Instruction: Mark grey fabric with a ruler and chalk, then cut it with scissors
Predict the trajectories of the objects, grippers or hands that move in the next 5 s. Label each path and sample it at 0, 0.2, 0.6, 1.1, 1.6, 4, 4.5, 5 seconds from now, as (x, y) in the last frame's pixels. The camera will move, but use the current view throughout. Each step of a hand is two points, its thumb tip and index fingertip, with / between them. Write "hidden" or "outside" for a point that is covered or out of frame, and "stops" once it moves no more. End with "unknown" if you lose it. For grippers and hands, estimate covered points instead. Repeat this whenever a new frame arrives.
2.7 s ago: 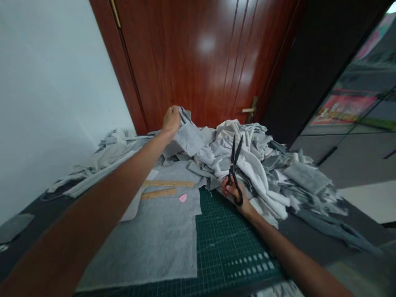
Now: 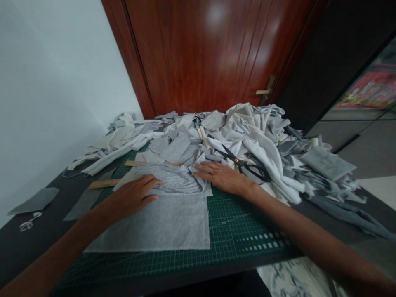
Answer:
grey ribbed fabric piece: (175, 179) (171, 175) (155, 168) (174, 149) (158, 193) (174, 177) (184, 206) (181, 205)
left hand: (157, 193)/(161, 188) (149, 191)/(153, 191) (131, 160)/(132, 160) (45, 100)/(61, 119) (86, 145)/(93, 151) (89, 210)/(98, 205) (117, 261)/(133, 250) (218, 250)/(225, 234)
right hand: (209, 178)/(194, 177) (203, 176)/(196, 175) (204, 172)/(208, 172) (239, 117)/(241, 116) (244, 162)/(234, 152) (260, 174)/(256, 175) (250, 213)/(247, 211) (245, 177)/(248, 167)

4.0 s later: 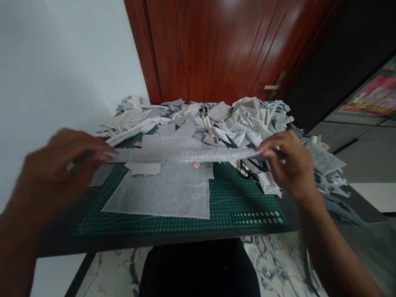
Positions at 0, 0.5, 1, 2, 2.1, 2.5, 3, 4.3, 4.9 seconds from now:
grey ribbed fabric piece: (184, 154) (188, 183) (185, 182) (185, 182) (185, 182) (183, 180) (169, 154) (190, 186) (190, 186)
wooden ruler: (150, 142) (150, 142) (150, 142) (150, 142) (150, 142) (150, 142) (150, 142) (150, 142) (172, 139)
pink tailor's chalk: (196, 165) hidden hidden hidden hidden hidden (198, 164) (219, 195) (230, 185)
left hand: (114, 172)/(118, 171) (131, 219)/(144, 213) (215, 220)/(221, 209) (211, 222)/(214, 223) (210, 221)/(214, 224) (186, 196)/(190, 198) (148, 134)/(151, 137) (180, 174)/(185, 174) (154, 141)/(150, 145)
right hand: (260, 155)/(256, 156) (245, 194)/(242, 192) (244, 165)/(247, 157) (245, 169)/(250, 160) (244, 169)/(251, 161) (243, 168)/(247, 156) (201, 171)/(196, 164) (220, 199)/(213, 204) (224, 188)/(220, 188)

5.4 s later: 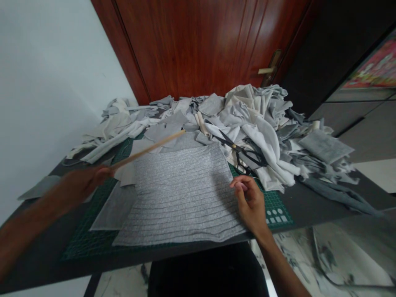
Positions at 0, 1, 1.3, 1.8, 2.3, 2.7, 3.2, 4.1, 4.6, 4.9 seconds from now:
wooden ruler: (168, 155) (195, 186) (196, 187) (202, 186) (200, 188) (196, 188) (194, 188) (196, 188) (198, 188) (194, 189)
pink tailor's chalk: (240, 186) (235, 182) (235, 182) (222, 192) (225, 198) (215, 192) (213, 192) (238, 185) (234, 185) (199, 196)
right hand: (237, 184)/(233, 183) (236, 183)/(229, 175) (235, 183)/(232, 177) (221, 192)/(220, 195) (223, 200)/(223, 202) (212, 194)/(213, 194) (211, 192)/(211, 192) (238, 186)/(236, 186) (233, 186)/(232, 185) (199, 196)/(198, 197)

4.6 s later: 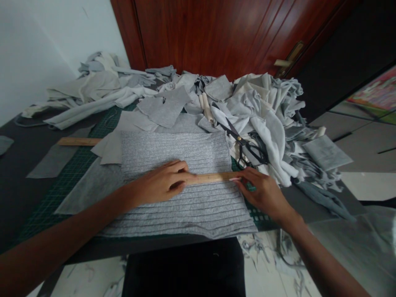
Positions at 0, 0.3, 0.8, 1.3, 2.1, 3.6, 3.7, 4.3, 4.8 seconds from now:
wooden ruler: (200, 179) (198, 179) (196, 180) (197, 179) (198, 180) (191, 182) stops
pink tailor's chalk: (235, 179) (196, 187) (193, 187) (229, 182) (207, 218) (176, 189) (179, 187) (187, 188) (211, 183)
left hand: (184, 183)/(193, 183) (180, 183)/(185, 188) (180, 180)/(188, 188) (179, 180)/(189, 185) (178, 186)/(194, 182) (165, 187)/(169, 189) (165, 188)/(170, 189) (164, 188)/(171, 187) (162, 189)/(176, 185)
right hand: (234, 181)/(232, 179) (196, 187)/(194, 187) (196, 188)/(194, 188) (230, 182)/(230, 185) (206, 223)/(208, 223) (176, 189)/(176, 191) (179, 189)/(179, 191) (191, 189)/(189, 191) (211, 185)/(211, 187)

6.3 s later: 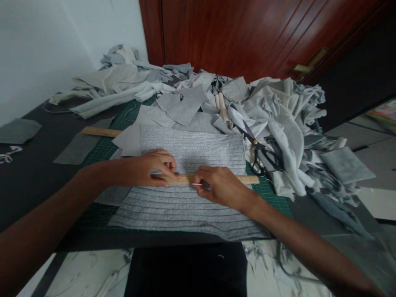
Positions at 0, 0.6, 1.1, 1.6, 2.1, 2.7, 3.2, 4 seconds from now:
wooden ruler: (204, 179) (204, 179) (204, 179) (202, 180) (194, 180) stops
pink tailor's chalk: (197, 184) (176, 184) (184, 185) (198, 180) (170, 184) (186, 186) (162, 182) (137, 183)
left hand: (170, 186)/(174, 185) (163, 185)/(172, 184) (163, 185)/(174, 180) (156, 183)/(172, 180) (146, 182)/(159, 179) (145, 183)/(157, 179) (140, 181)/(155, 178) (134, 176)/(148, 177)
right hand: (198, 186)/(197, 189) (175, 186)/(175, 188) (184, 187)/(183, 189) (194, 184)/(200, 187) (167, 188)/(167, 189) (187, 188)/(187, 192) (161, 186)/(162, 188) (132, 186)/(135, 185)

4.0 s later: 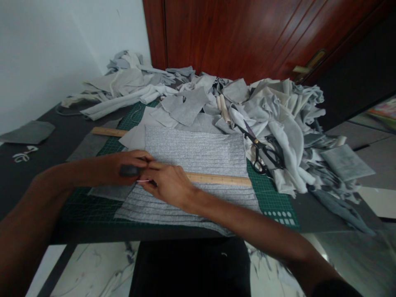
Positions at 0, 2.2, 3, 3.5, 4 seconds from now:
black tailor's scissors: (257, 142) (257, 142) (257, 142) (271, 153) (312, 219)
wooden ruler: (197, 177) hidden (133, 140) stops
pink tailor's chalk: (143, 181) (237, 113) (215, 116) stops
right hand: (140, 182)/(142, 182) (247, 127)/(242, 118) (262, 162)/(265, 155) (266, 169)/(272, 171) (323, 237)/(322, 240)

